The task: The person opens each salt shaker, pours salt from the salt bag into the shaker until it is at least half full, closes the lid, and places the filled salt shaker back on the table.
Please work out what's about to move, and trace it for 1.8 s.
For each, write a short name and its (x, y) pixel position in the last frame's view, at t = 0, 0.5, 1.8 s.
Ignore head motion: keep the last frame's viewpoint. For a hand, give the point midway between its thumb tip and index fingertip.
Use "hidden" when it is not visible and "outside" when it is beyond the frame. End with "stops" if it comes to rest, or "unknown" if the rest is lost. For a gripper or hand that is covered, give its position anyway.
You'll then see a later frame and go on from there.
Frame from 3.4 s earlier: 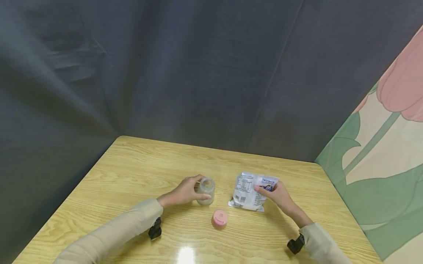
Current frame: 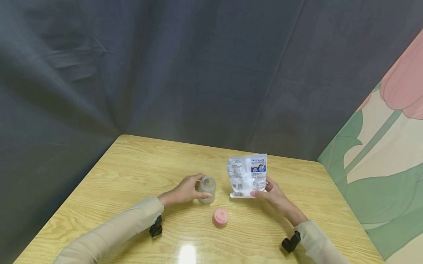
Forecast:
white printed salt bag: (248, 176) (246, 175) (250, 166)
right hand: (257, 184) (257, 183) (260, 176)

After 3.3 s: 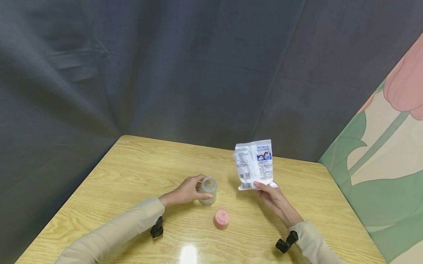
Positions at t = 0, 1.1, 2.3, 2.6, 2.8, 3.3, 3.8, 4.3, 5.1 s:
white printed salt bag: (254, 166) (253, 168) (251, 167) (248, 168) (247, 169) (245, 170) (244, 171) (241, 172) (239, 174)
right hand: (261, 180) (257, 180) (253, 179) (252, 179) (250, 179) (249, 179) (249, 180) (246, 181) (245, 182)

